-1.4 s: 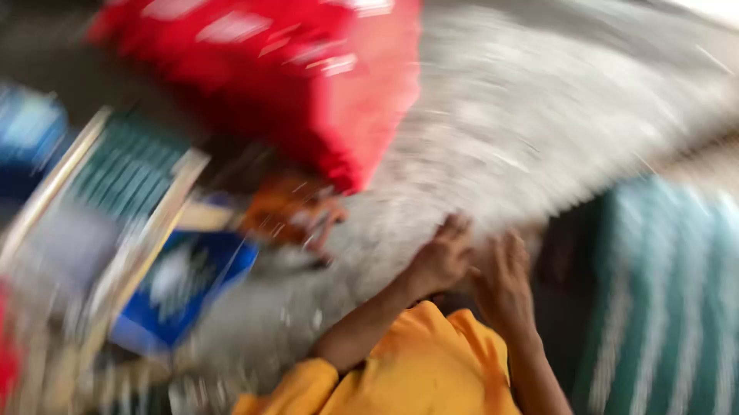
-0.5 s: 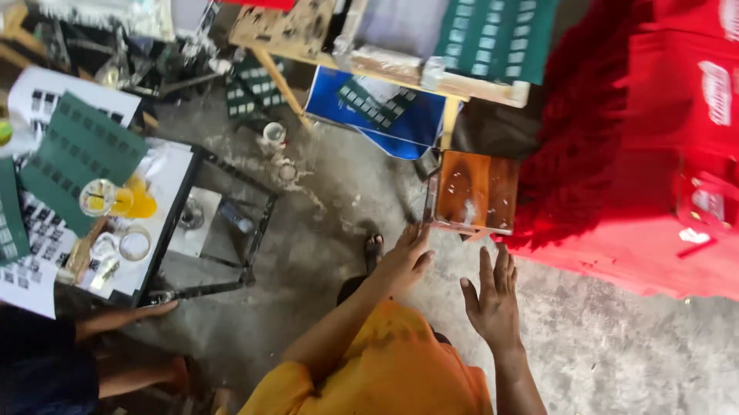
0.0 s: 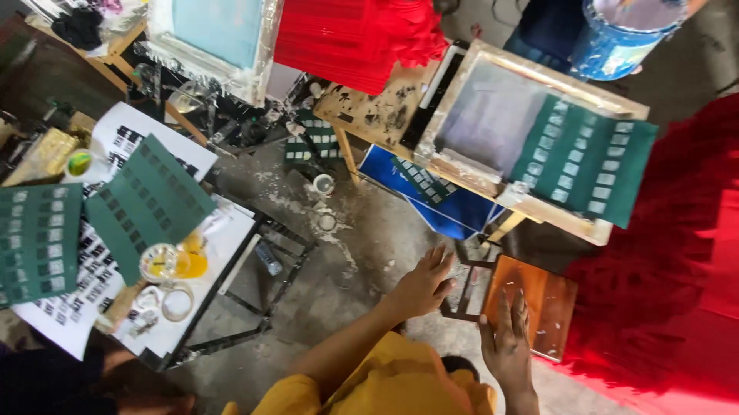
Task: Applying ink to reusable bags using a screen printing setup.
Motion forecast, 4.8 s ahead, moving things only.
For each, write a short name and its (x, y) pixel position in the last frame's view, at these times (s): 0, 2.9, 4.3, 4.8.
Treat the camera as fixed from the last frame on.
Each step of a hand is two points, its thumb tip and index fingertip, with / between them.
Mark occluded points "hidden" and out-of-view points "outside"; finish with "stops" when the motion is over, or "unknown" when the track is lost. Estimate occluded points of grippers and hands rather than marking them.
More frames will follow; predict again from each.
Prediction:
left hand: (453, 283)/(451, 253) (415, 124)/(407, 108) (349, 163)/(323, 153) (307, 176)/(281, 167)
right hand: (482, 317)/(503, 288) (426, 158)/(433, 129) (375, 166)/(369, 138) (346, 158)/(332, 131)

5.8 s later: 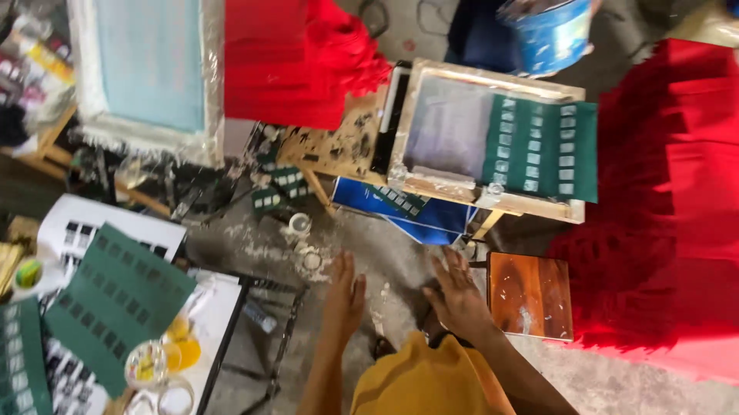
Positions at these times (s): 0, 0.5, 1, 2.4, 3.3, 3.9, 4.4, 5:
left hand: (364, 276)/(349, 252) (401, 276)/(390, 247) (399, 223)/(385, 204) (404, 227)/(395, 205) (409, 231)/(401, 212) (409, 233)/(400, 216) (408, 237)/(400, 219) (413, 235)/(406, 218)
right hand: (425, 291)/(434, 257) (442, 290)/(453, 256) (445, 229)/(446, 201) (428, 240)/(427, 224) (438, 238)/(438, 218) stops

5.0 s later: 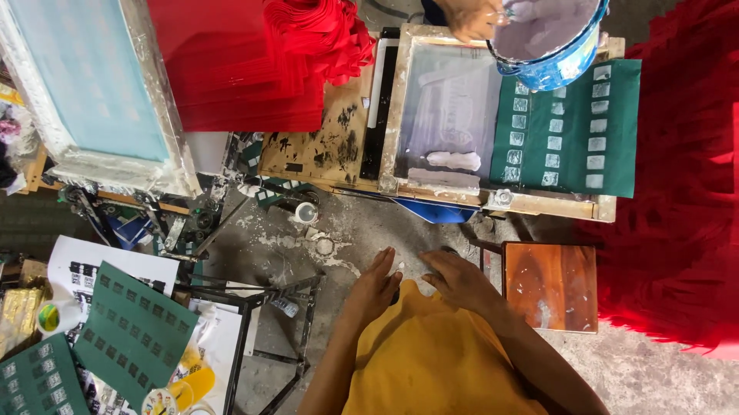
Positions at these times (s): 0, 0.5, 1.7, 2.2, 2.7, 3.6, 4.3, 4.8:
left hand: (399, 274)/(391, 250) (399, 278)/(392, 254) (400, 284)/(394, 261) (403, 284)/(396, 259) (402, 289)/(397, 265) (404, 289)/(399, 266) (388, 255)/(371, 226) (396, 255)/(379, 224)
right hand: (424, 277)/(423, 254) (427, 279)/(425, 257) (427, 285)/(424, 263) (429, 285)/(427, 263) (427, 290)/(425, 268) (431, 291)/(429, 269) (448, 266)/(455, 233) (455, 262)/(459, 230)

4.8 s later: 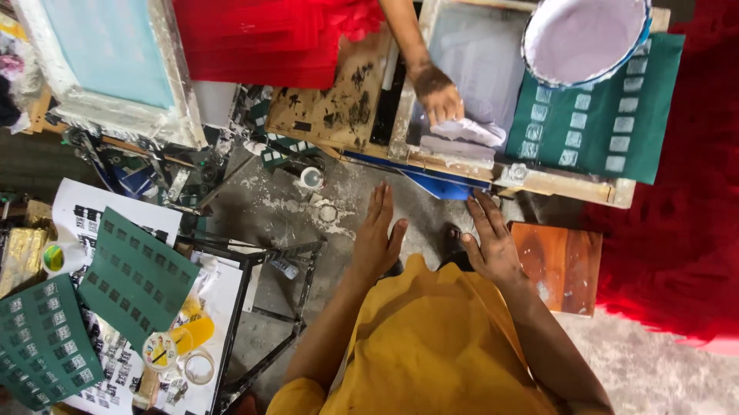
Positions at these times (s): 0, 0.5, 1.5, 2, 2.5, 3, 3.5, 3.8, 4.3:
left hand: (403, 220)/(388, 187) (401, 222)/(388, 192) (472, 272)/(481, 233) (642, 375)/(662, 338) outside outside outside (662, 346)/(651, 311) (657, 303)/(635, 268)
right hand: (463, 232)/(471, 200) (458, 234)/(464, 202) (523, 309)/(560, 285) outside outside outside outside outside outside

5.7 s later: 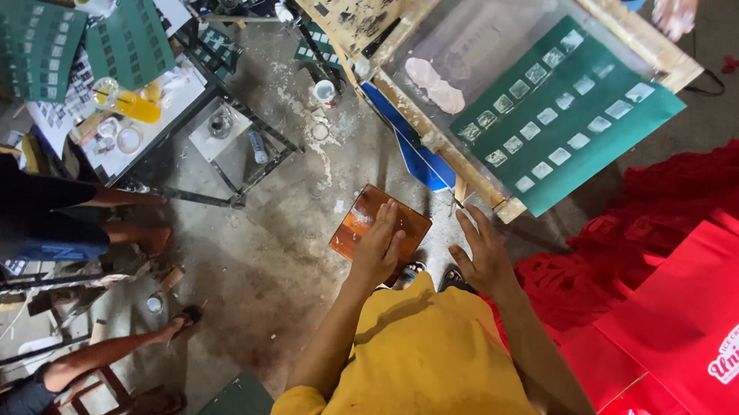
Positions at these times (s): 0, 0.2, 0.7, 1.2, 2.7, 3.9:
right hand: (451, 246)/(459, 214) (460, 246)/(469, 215) (465, 245)/(475, 212) (457, 245)/(466, 214) (450, 252)/(458, 220) (437, 236)/(445, 201)

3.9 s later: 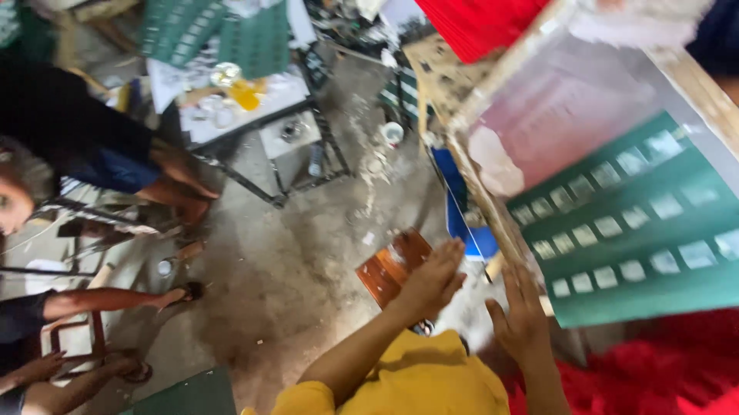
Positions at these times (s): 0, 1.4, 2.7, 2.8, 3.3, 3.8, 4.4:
left hand: (464, 279)/(461, 247) (460, 284)/(464, 255) (460, 286)/(463, 256) (459, 285)/(463, 256) (461, 285)/(465, 256) (458, 277)/(464, 250) (553, 357)/(563, 346)
right hand: (488, 299)/(506, 268) (485, 310)/(503, 283) (485, 310)/(504, 283) (485, 311)/(504, 283) (489, 311)/(507, 284) (525, 329)/(533, 315) (648, 268)/(662, 274)

